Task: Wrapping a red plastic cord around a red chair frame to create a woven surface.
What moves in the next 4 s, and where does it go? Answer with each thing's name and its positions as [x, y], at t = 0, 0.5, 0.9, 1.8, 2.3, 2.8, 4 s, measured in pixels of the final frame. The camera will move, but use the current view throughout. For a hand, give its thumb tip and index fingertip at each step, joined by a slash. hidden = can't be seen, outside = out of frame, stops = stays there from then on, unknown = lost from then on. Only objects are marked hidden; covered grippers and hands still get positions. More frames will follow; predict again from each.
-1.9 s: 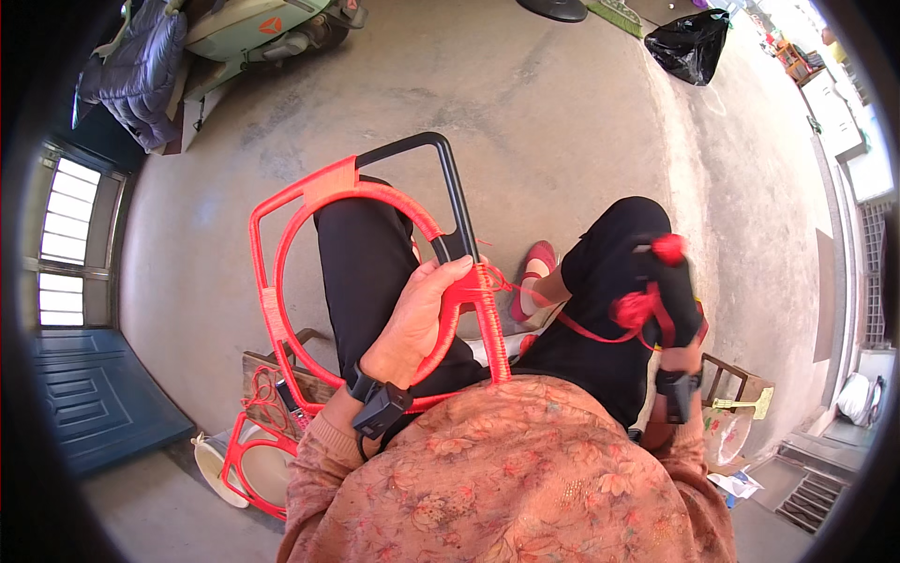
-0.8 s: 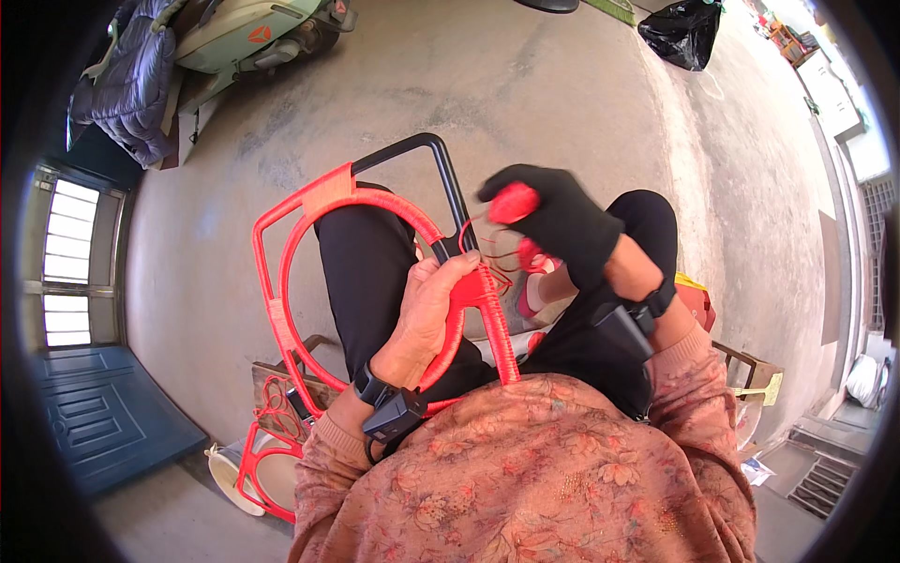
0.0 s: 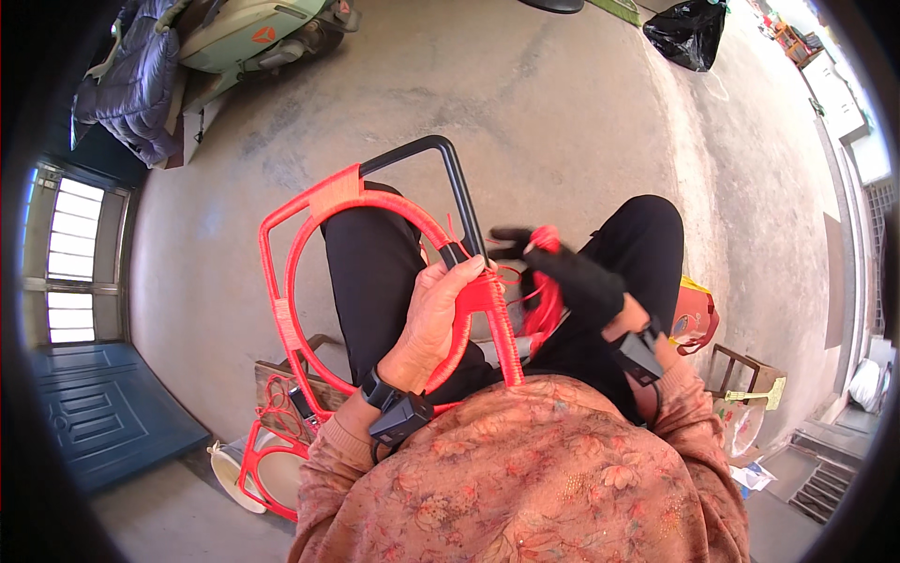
bundle of red plastic cord: [546, 281] [558, 259] [574, 264] [597, 290] [595, 305] [597, 295] [742, 294]
right hand: [572, 303]/[559, 283] [569, 207]/[557, 218] [589, 209]/[588, 224] [602, 247]/[607, 260] [594, 268]/[600, 286] [600, 259]/[603, 276] [770, 279]/[752, 273]

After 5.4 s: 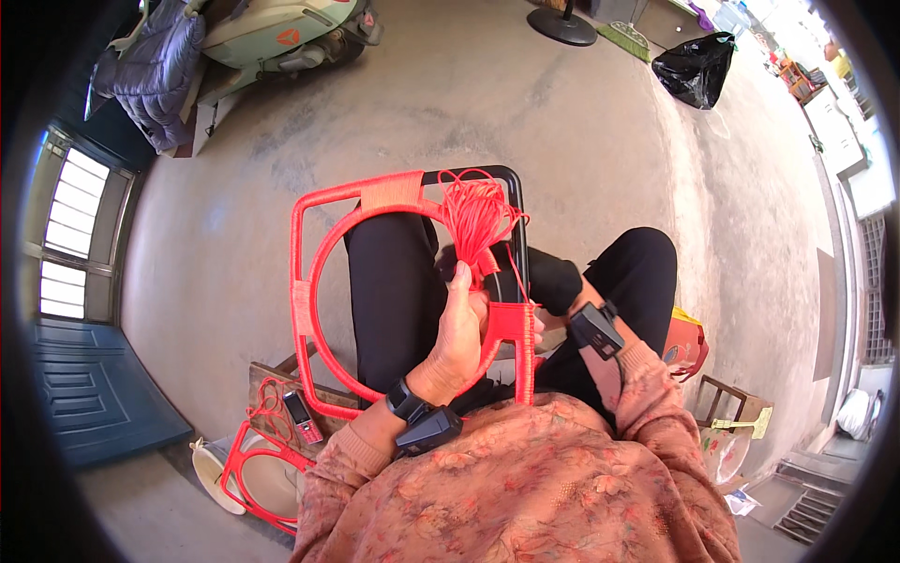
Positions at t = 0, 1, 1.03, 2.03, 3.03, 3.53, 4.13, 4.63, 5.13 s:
bundle of red plastic cord: [475, 222] [703, 324] [695, 327] [553, 315] [608, 355] [512, 264] [529, 245] [619, 304] [625, 296]
left hand: [455, 262]/[526, 289] [509, 288]/[519, 293] [509, 288]/[519, 294] [508, 292]/[520, 298] [512, 296]/[512, 294] [513, 286]/[525, 288] [514, 286]/[524, 291] [513, 290]/[519, 297] [506, 287]/[512, 297]
right hand: [494, 278]/[474, 263] [728, 303]/[719, 286] [715, 302]/[707, 286] [544, 314]/[544, 295] [605, 320]/[597, 335] [509, 276]/[531, 262] [521, 250]/[527, 237] [602, 248]/[592, 264] [644, 280]/[637, 253]

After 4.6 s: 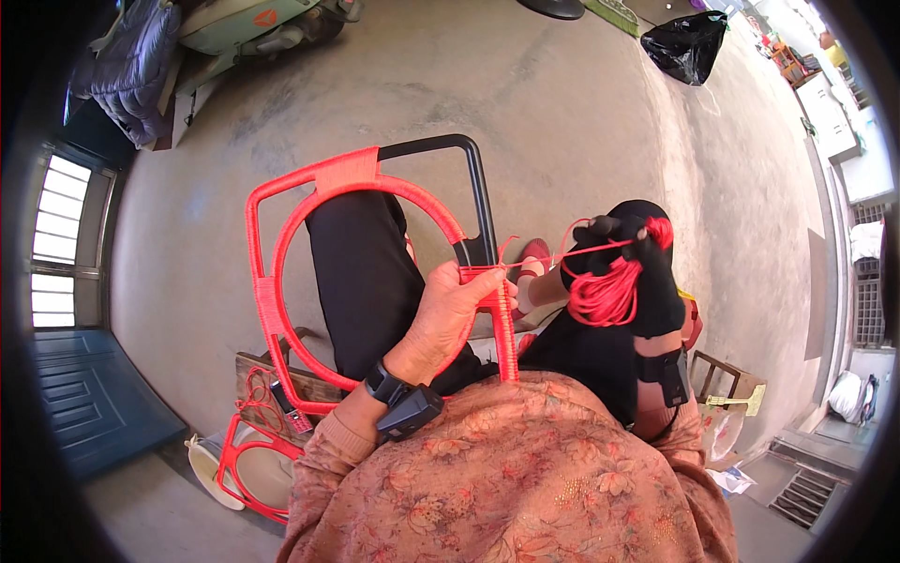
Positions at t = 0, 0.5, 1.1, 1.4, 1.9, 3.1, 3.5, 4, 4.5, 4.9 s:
bundle of red plastic cord: [613, 281] [618, 273] [748, 295] [520, 329] [439, 271] [637, 279] [537, 293] [569, 266] [576, 273] [599, 267]
left hand: [499, 266]/[505, 274] [492, 264]/[498, 274] [445, 260]/[460, 269] [457, 272]/[465, 266] [451, 285]/[438, 262] [451, 263]/[459, 263] [447, 257]/[462, 263] [446, 258]/[459, 270] [463, 267]/[481, 266] [447, 251]/[459, 253]
right hand: [594, 222]/[583, 239] [638, 257]/[630, 228] [765, 268]/[748, 259] [512, 337]/[497, 296] [458, 280]/[458, 239] [676, 266]/[673, 264] [527, 257]/[523, 271] [591, 212]/[586, 226] [592, 230]/[589, 239] [593, 231]/[586, 236]

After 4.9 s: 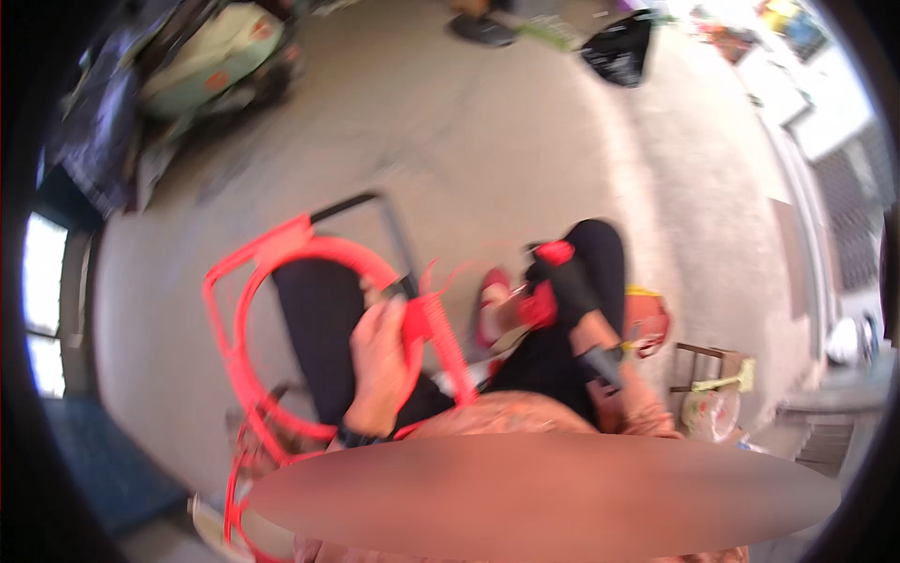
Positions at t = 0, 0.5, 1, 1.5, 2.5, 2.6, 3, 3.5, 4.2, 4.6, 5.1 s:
bundle of red plastic cord: [543, 289] [479, 310] [489, 300] [472, 308] [467, 287] [480, 298] [450, 293] [468, 314] [449, 294] [475, 327] [462, 308]
left hand: [390, 303]/[402, 303] [368, 304]/[383, 309] [405, 302]/[414, 307] [406, 314]/[414, 321] [419, 306]/[428, 308] [422, 307]/[429, 310] [433, 315]/[440, 316] [425, 314]/[437, 321] [423, 310]/[438, 320] [392, 305]/[409, 318] [392, 313]/[406, 328]
right hand: [530, 255]/[526, 261] [460, 296]/[457, 300] [464, 297]/[462, 280] [448, 317]/[450, 306] [448, 295]/[448, 288] [448, 284]/[448, 290] [423, 271]/[430, 287] [442, 302]/[439, 304] [437, 302]/[435, 290] [448, 298]/[441, 301] [485, 335]/[480, 321]

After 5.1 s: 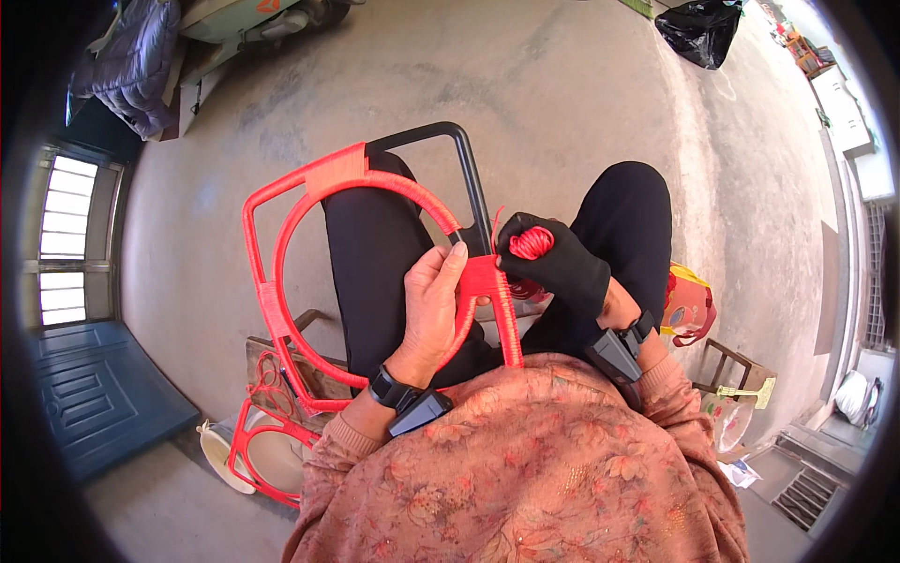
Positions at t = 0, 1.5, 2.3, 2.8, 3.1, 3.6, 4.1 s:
bundle of red plastic cord: [530, 253] [452, 233] [711, 273] [534, 266] [525, 253] [553, 255] [579, 266]
left hand: [458, 245]/[470, 264] [455, 252]/[468, 238] [476, 249]/[489, 238] [478, 253]/[488, 237] [477, 252]/[485, 233] [478, 250]/[483, 233] [482, 250]/[489, 244]
right hand: [549, 287]/[547, 272] [507, 250]/[497, 229] [740, 235]/[735, 231] [516, 260]/[503, 238] [504, 264]/[491, 238] [528, 258]/[527, 244] [575, 281]/[562, 258]

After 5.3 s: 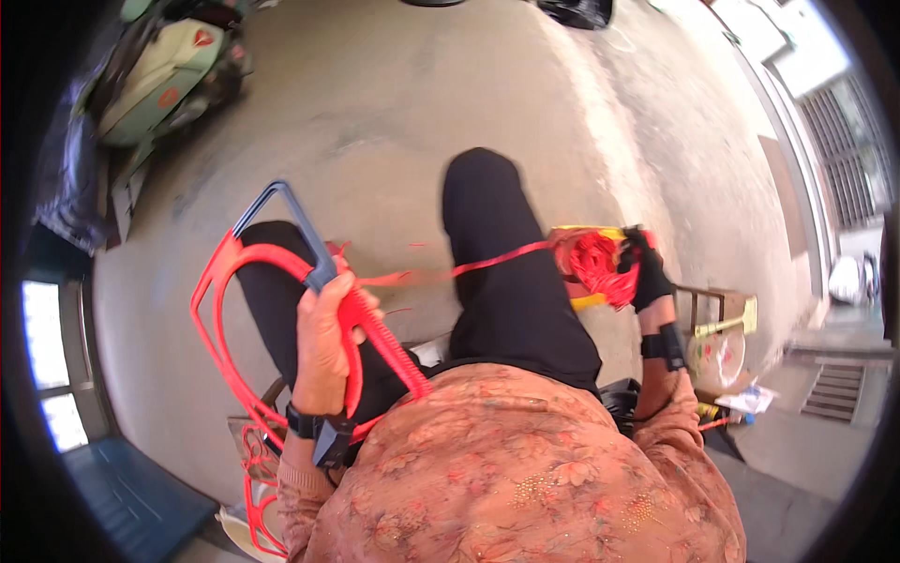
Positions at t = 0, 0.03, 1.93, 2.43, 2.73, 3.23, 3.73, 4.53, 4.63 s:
bundle of red plastic cord: [602, 267] [597, 273] [543, 263] [543, 263] [543, 263] [543, 263] [543, 263] hidden hidden
small folding knife: hidden hidden [416, 147] [366, 248] [386, 250] [411, 257] [392, 208] [390, 270] [391, 269]
left hand: [350, 271]/[356, 276] [344, 273]/[350, 280] [345, 263]/[348, 260] [358, 257]/[370, 251] [383, 264]/[389, 265] [385, 266]/[386, 269] [368, 264]/[361, 260] [361, 261]/[358, 268] [363, 262]/[358, 272]
right hand: [636, 235]/[627, 235] [621, 244]/[610, 246] [458, 150]/[456, 153] [400, 255]/[400, 252] [406, 265]/[403, 257] [456, 209]/[447, 173] [396, 244]/[399, 235] [426, 256]/[426, 250] [446, 249]/[436, 237]

